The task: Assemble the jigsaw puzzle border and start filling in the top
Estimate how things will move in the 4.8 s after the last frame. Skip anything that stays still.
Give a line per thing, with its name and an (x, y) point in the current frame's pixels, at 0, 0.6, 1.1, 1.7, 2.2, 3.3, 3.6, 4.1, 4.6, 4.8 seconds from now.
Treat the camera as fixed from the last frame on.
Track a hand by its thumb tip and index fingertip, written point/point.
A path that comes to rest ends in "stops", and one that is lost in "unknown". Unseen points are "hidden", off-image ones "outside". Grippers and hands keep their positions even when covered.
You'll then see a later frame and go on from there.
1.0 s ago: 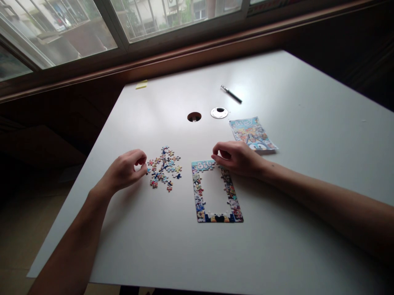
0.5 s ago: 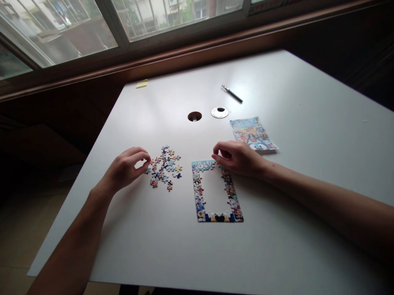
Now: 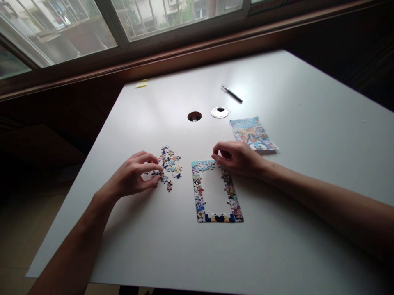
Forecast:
small jigsaw piece: (165, 179) (165, 177) (163, 173) (195, 195) (196, 193) (219, 164) stops
left hand: (158, 176)/(162, 173) (164, 179)/(167, 175) (162, 172)/(166, 172) (189, 196)/(198, 200) (190, 198)/(197, 200) (213, 183)/(216, 169) stops
right hand: (214, 157)/(216, 157) (214, 156)/(216, 157) (214, 157)/(216, 157) (204, 202)/(198, 198) (203, 191)/(201, 194) (227, 163)/(231, 167) stops

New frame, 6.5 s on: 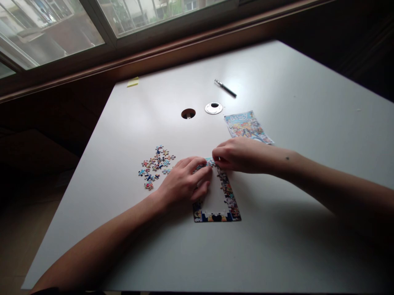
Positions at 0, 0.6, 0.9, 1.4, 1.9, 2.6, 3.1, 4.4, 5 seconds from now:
small jigsaw piece: (214, 162) (217, 153) (210, 162) (213, 153) (214, 158) (213, 161) (214, 162) (213, 165) (213, 166)
right hand: (220, 161)/(225, 165) (225, 151)/(226, 158) (216, 162)/(211, 162) (218, 153)/(212, 156) (219, 154)/(215, 158) (219, 156)/(213, 162) (220, 159)/(219, 163) (218, 162)/(217, 167) (218, 163)/(217, 169)

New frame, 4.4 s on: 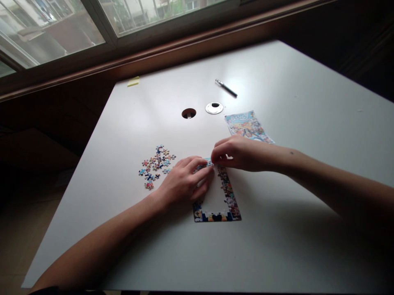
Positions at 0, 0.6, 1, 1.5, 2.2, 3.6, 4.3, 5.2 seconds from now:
right hand: (219, 162)/(218, 167) (218, 163)/(218, 168) (220, 163)/(218, 168) (219, 164)/(220, 169) (219, 163)/(222, 168) (219, 163)/(218, 169) (220, 159)/(218, 164) (218, 156)/(210, 157)

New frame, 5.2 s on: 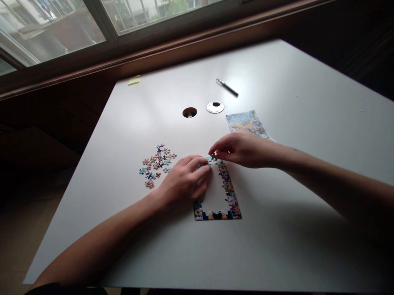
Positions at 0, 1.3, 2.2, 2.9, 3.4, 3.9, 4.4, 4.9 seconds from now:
small jigsaw piece: (214, 157) (214, 166) (214, 164) (214, 164) (215, 164) (212, 165) stops
left hand: (206, 180)/(214, 172) (207, 179)/(214, 171) (206, 179)/(213, 172) (206, 180)/(217, 165) stops
right hand: (219, 155)/(211, 156) (219, 164)/(218, 164) (224, 154)/(220, 155) (225, 161)/(214, 166) (231, 162)/(215, 165) (224, 164)/(217, 166) (221, 162)/(216, 161) (223, 162)/(220, 160)

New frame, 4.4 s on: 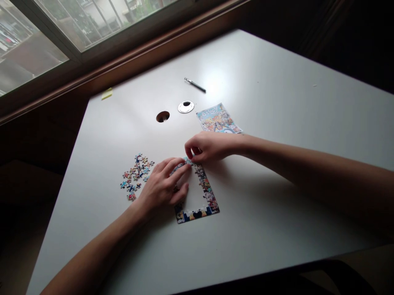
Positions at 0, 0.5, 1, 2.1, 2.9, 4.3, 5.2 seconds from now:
light blue jigsaw piece: hidden hidden hidden hidden hidden (142, 175) (157, 197)
left hand: (185, 184)/(192, 166) (186, 185)/(193, 165) (184, 184)/(193, 166) (184, 185)/(191, 167) (173, 191)/(174, 172) (143, 180)/(148, 177) (157, 205)/(156, 194)
right hand: (194, 160)/(191, 161) (195, 160)/(194, 159) (194, 160)/(193, 159) (195, 159)/(195, 158) (196, 167)/(198, 164) (189, 160)/(193, 161) (165, 198)/(169, 194)

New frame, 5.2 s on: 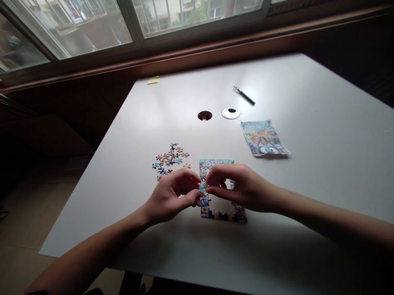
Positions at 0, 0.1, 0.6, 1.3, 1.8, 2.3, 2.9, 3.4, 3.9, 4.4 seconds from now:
light blue jigsaw piece: (203, 187) (204, 185) (210, 175) (217, 166) (216, 164) (219, 158) (210, 172) stops
left hand: (202, 194)/(202, 184) (200, 190)/(201, 184) (197, 186)/(200, 178) (200, 198)/(209, 187) (200, 198)/(210, 187) (200, 198)/(210, 187) (205, 198)/(213, 182) stops
right hand: (210, 191)/(211, 189) (210, 190)/(213, 189) (217, 175)/(217, 176) (219, 168)/(218, 168) (219, 165)/(217, 165) (225, 158)/(218, 160) (217, 172)/(211, 176) (216, 172)/(209, 174) (219, 174)/(210, 180) (217, 177)/(209, 179)

